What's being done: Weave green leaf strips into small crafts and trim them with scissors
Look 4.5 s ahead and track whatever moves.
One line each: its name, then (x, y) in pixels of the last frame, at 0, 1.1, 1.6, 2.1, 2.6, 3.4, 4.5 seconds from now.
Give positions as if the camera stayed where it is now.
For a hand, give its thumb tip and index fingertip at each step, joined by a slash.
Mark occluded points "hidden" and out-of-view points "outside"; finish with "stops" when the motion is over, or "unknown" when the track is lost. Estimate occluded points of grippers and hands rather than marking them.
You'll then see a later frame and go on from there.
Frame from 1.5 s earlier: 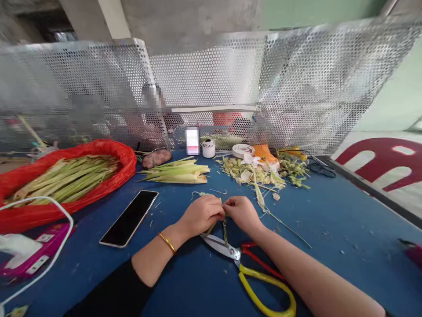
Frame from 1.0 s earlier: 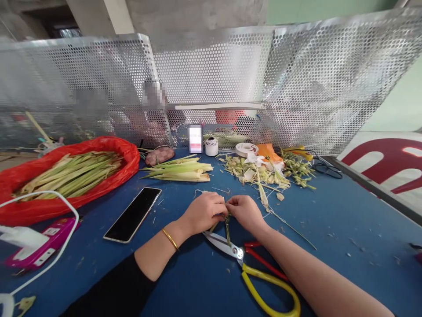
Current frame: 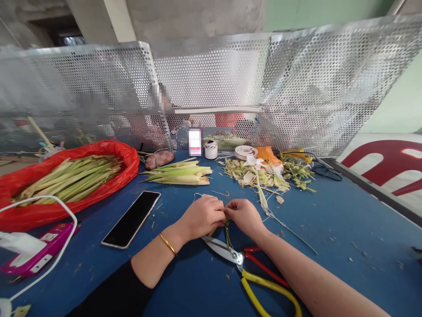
left hand: (227, 223)/(222, 223) (223, 214)/(221, 218) (222, 216)/(223, 219) (222, 205)/(221, 210) (229, 206)/(229, 209) (229, 208)/(231, 211) (226, 210)/(230, 211)
right hand: (227, 210)/(227, 216) (226, 209)/(227, 216) (227, 211)/(226, 217) (225, 209)/(228, 217) (237, 213)/(232, 212) (231, 193)/(229, 191) (233, 205)/(230, 201)

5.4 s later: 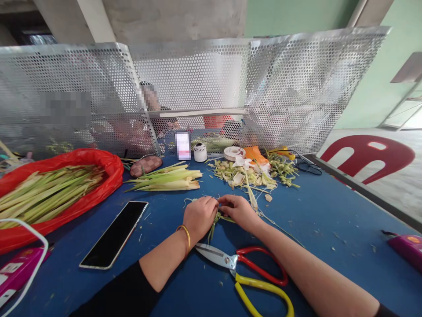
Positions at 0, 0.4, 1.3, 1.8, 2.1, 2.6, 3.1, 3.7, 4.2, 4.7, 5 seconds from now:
left hand: (215, 206)/(216, 209) (216, 206)/(217, 208) (217, 206)/(219, 209) (217, 206)/(219, 209) (217, 206)/(219, 209) (212, 204)/(214, 208) (209, 205)/(211, 209) (219, 203)/(217, 206) (219, 203)/(217, 208) (219, 206)/(218, 209) (223, 211)/(226, 217)
right hand: (221, 209)/(216, 207) (225, 204)/(222, 206) (221, 210)/(220, 209) (225, 204)/(224, 203) (223, 209)/(220, 208) (233, 212)/(237, 214) (223, 203)/(227, 209) (220, 209)/(226, 213) (222, 211)/(227, 214) (219, 201)/(224, 209) (218, 200)/(220, 207)

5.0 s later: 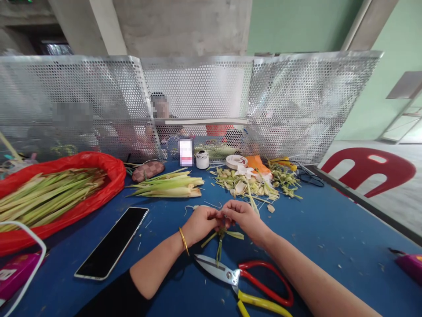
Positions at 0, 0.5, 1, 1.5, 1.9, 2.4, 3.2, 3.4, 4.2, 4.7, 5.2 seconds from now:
small woven green leaf craft: (222, 232) (222, 231) (221, 227) (222, 226) (222, 226) (222, 227) (224, 226) (223, 225) (220, 224) (217, 226) (215, 225)
left hand: (225, 221)/(228, 228) (226, 217)/(225, 219) (224, 215)/(224, 215) (224, 220)/(223, 219) (217, 216)/(222, 212) (218, 213)/(218, 217) (221, 214)/(219, 216) (220, 213)/(219, 216) (209, 211)/(210, 217) (220, 209)/(217, 216) (218, 205)/(216, 212)
right hand: (221, 209)/(223, 216) (228, 220)/(228, 221) (224, 220)/(226, 222) (229, 210)/(223, 204) (226, 216)/(218, 213) (226, 216)/(218, 215) (226, 211)/(227, 212) (225, 215)/(221, 213) (230, 219)/(234, 223) (222, 217)/(225, 223) (218, 220)/(217, 219)

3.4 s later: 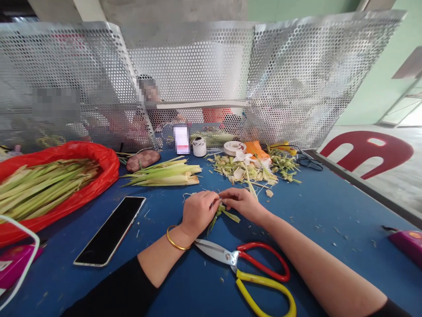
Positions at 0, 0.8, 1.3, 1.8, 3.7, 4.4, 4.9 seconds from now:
small woven green leaf craft: (221, 210) (218, 210) (214, 212) (213, 211) (189, 197) (191, 198) (187, 196)
scissors with red and yellow handles: (239, 265) (239, 265) (239, 265) (239, 265) hidden (228, 229) (226, 232)
left hand: (217, 199)/(217, 202) (206, 198)/(207, 203) (217, 196)/(214, 202) (216, 192)/(213, 198) (186, 192)/(188, 195) (189, 193)/(188, 192) (187, 192)/(185, 191)
right hand: (223, 201)/(219, 199) (227, 204)/(232, 208) (219, 203)/(223, 208) (215, 206)/(214, 205) unknown

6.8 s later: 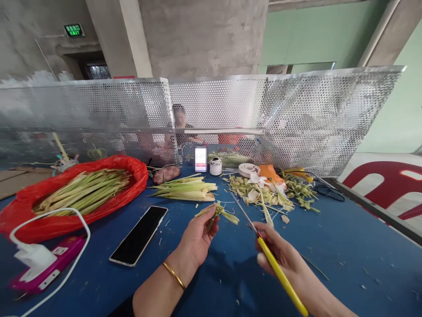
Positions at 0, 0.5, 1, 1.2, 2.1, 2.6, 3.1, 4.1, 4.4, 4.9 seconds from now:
small woven green leaf craft: (218, 210) (217, 209) (218, 209) (235, 221) (250, 241) (219, 208) (220, 210) stops
scissors with red and yellow handles: (259, 237) (278, 221) (264, 232) (271, 227) (274, 226) (261, 242) (260, 247) stops
left hand: (214, 209)/(213, 205) (213, 209)/(212, 206) (218, 209)/(214, 204) (239, 225)/(233, 214) (251, 238)/(249, 241) (218, 210)/(216, 209) (217, 211)/(216, 211) (218, 213)/(216, 213) (218, 213)/(217, 213) (221, 216)/(220, 215)
right hand: (253, 251)/(249, 227) (279, 219)/(268, 221) (258, 238)/(251, 230) (264, 228)/(257, 223) (259, 233)/(261, 217) (254, 256)/(251, 232) (252, 259)/(249, 241) (252, 259)/(247, 237) stops

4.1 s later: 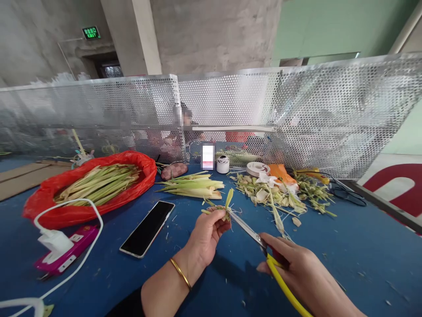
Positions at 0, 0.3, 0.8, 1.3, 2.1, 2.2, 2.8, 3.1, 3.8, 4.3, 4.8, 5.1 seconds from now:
small woven green leaf craft: (226, 209) (225, 209) (228, 210) (227, 210) (183, 183) (184, 185) (192, 190) (188, 189) (196, 193) (201, 194) (209, 200) (212, 202)
scissors with red and yellow handles: (266, 250) (266, 250) (266, 250) (264, 248) (252, 227) (221, 229) (277, 218) (213, 224) (273, 236) (317, 242) (314, 204) (347, 252)
small husk scrap with white string: (223, 208) (223, 208) (223, 208) (223, 208) (223, 208) (223, 208) (267, 201) hidden hidden hidden hidden hidden
long pale husk piece with string: (278, 221) (278, 221) (278, 221) (278, 221) (278, 221) (278, 221) (278, 221) (278, 221) (278, 221) (294, 222) (286, 206) (263, 215)
left hand: (225, 211)/(222, 211) (224, 210)/(223, 211) (228, 214)/(227, 213) (226, 212)/(225, 212) (180, 183)/(181, 182) (181, 184)/(182, 184) (190, 188)/(191, 189) (185, 188)/(186, 188) (196, 192)/(195, 192) (200, 193)/(200, 193) (209, 199)/(210, 197) (211, 200)/(213, 198)
right hand: (260, 261)/(255, 237) (260, 261)/(256, 236) (258, 258)/(256, 237) (259, 256)/(255, 236) (247, 230)/(249, 222) (220, 231)/(223, 227) (268, 221)/(273, 220) (213, 229)/(216, 221) (267, 240)/(269, 231) (315, 250)/(306, 244) (310, 210)/(307, 213) (348, 257)/(334, 252)

